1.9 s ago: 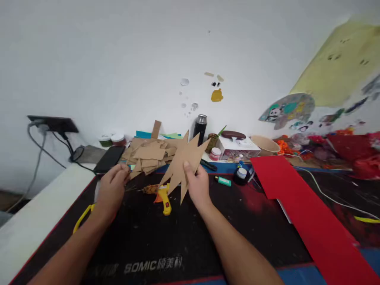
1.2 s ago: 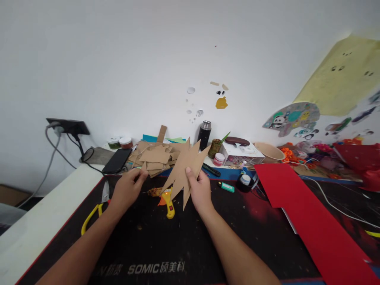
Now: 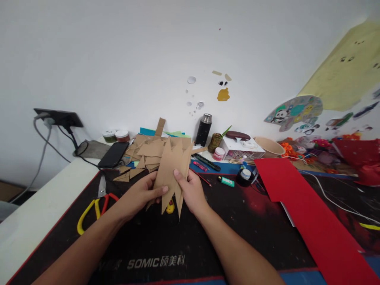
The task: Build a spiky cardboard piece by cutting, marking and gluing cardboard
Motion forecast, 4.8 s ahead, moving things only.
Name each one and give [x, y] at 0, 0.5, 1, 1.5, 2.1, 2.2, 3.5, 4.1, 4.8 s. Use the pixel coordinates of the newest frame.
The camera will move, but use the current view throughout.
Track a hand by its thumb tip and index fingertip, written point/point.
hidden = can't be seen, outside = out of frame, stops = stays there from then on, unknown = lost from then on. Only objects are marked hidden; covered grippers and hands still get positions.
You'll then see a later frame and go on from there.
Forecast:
spiky cardboard piece: [173, 170] [177, 169] [177, 168] [178, 168] [174, 170] [173, 171] [166, 164] stops
left hand: [172, 190]/[172, 179] [151, 167]/[153, 161] [156, 167]/[155, 172] [152, 166]/[147, 176] [155, 168]/[155, 163] [157, 168]/[158, 170] [167, 184]/[164, 182] stops
right hand: [175, 169]/[171, 169] [180, 166]/[176, 166] [181, 165]/[177, 166] [181, 166]/[177, 166] [176, 169]/[173, 168] [176, 169]/[173, 168] [165, 178]/[169, 181] stops

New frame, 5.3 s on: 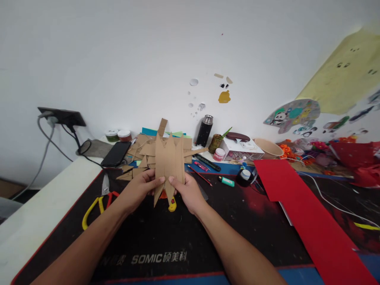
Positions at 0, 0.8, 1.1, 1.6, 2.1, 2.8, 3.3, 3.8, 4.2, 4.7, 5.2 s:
spiky cardboard piece: [169, 165] [169, 165] [169, 165] [169, 165] [169, 165] [169, 165] [169, 165] [172, 170] [175, 176] stops
left hand: [169, 183]/[167, 179] [170, 182]/[168, 180] [170, 183]/[167, 180] [169, 182]/[167, 180] [170, 183]/[168, 180] [170, 183]/[168, 180] [170, 181]/[167, 181] [170, 186]/[169, 185] [175, 191]/[172, 192] [174, 192]/[176, 185] [176, 195]/[171, 193]
right hand: [167, 177]/[172, 181] [167, 177]/[172, 180] [167, 177]/[172, 180] [167, 177]/[172, 180] [167, 177]/[171, 180] [167, 176]/[171, 180] [167, 177]/[170, 180] [177, 170]/[172, 174] [177, 169]/[174, 172] [181, 166]/[177, 168] [180, 167]/[176, 169]

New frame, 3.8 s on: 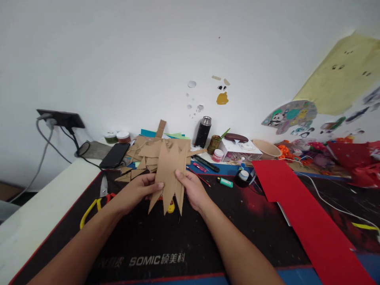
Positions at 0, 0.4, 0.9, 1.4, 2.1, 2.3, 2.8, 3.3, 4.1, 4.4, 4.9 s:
spiky cardboard piece: [170, 171] [173, 177] [175, 174] [175, 175] [175, 175] [174, 175] [174, 175] [174, 175] [173, 176] [174, 176] [181, 169]
left hand: [168, 187]/[167, 186] [172, 192]/[170, 194] [172, 193]/[174, 186] [174, 196]/[169, 194] [172, 198]/[169, 193] [173, 197]/[167, 194] [170, 201]/[171, 189] [170, 194]/[169, 194] [172, 200]/[173, 193] [172, 201]/[175, 190] [166, 178]/[160, 179]
right hand: [175, 171]/[170, 175] [175, 170]/[172, 173] [179, 167]/[175, 169] [178, 168]/[174, 170] [178, 168]/[174, 170] [177, 169]/[173, 170] [178, 168]/[173, 170] [178, 168]/[174, 170] [176, 169]/[172, 171] [177, 169]/[172, 170] [186, 163]/[181, 164]

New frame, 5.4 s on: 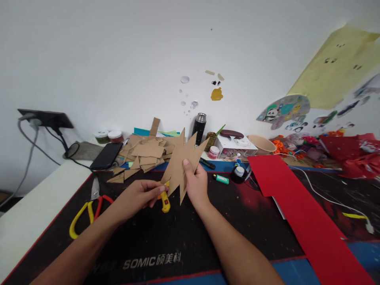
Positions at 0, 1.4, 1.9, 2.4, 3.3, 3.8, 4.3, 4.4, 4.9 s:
spiky cardboard piece: [183, 162] [173, 166] [166, 173] [160, 182] [161, 183] [154, 190] [149, 192] [147, 194] [146, 194]
left hand: [169, 187]/[166, 196] [160, 183]/[155, 189] [151, 167]/[155, 174] [157, 176]/[160, 177] [156, 174]/[155, 177] [153, 172]/[154, 174] [154, 174]/[152, 181] [154, 175]/[151, 182] [153, 176]/[145, 187]
right hand: [185, 159]/[181, 159] [164, 175]/[162, 176] [166, 172]/[161, 172] [169, 169]/[163, 175] [171, 167]/[167, 180] [172, 167]/[168, 180] [185, 158]/[178, 167] [187, 156]/[181, 164] [172, 171]/[173, 172]

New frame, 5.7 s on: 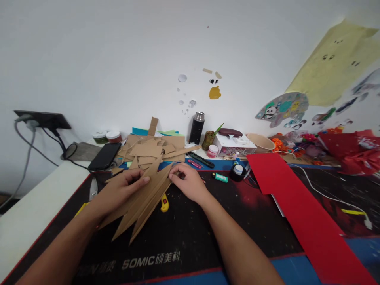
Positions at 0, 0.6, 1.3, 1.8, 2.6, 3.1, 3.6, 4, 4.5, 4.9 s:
spiky cardboard piece: [144, 194] [144, 192] [145, 198] [145, 201] [143, 202] [145, 204] [146, 204] [146, 203] [146, 203] [150, 189]
left hand: [153, 178]/[144, 188] [150, 174]/[145, 182] [152, 177]/[150, 183] [153, 179]/[153, 180] [151, 177]/[151, 180] [155, 180]/[156, 181] [155, 179]/[155, 181] [155, 178]/[155, 181] [155, 178]/[156, 181] [152, 171]/[150, 174]
right hand: [170, 175]/[169, 178] [189, 157]/[187, 163] [180, 158]/[178, 161] [175, 164]/[175, 168] [178, 163]/[174, 162] [176, 163]/[172, 166] [180, 159]/[174, 164] [177, 163]/[173, 164] [178, 162]/[176, 164] [187, 155]/[178, 162]

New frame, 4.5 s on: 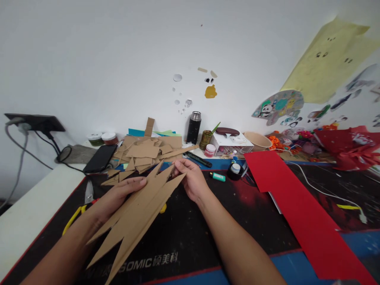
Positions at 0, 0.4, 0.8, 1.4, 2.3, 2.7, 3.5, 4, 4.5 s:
spiky cardboard piece: [142, 205] [146, 190] [155, 185] [153, 191] [156, 181] [163, 175] [162, 181] [163, 190] [163, 195]
left hand: [151, 180]/[152, 182] [148, 173]/[147, 175] [151, 177]/[150, 172] [145, 173]/[148, 164] [148, 160]/[150, 157] [143, 160]/[150, 158] [136, 165]/[152, 159] [138, 175]/[148, 175] [132, 176]/[148, 183]
right hand: [174, 162]/[173, 164] [183, 155]/[175, 162] [161, 172]/[158, 175] [157, 177]/[153, 178] [157, 178]/[155, 172] [162, 174]/[161, 171] [163, 174]/[159, 172] [160, 179]/[155, 179] [158, 182]/[153, 182]

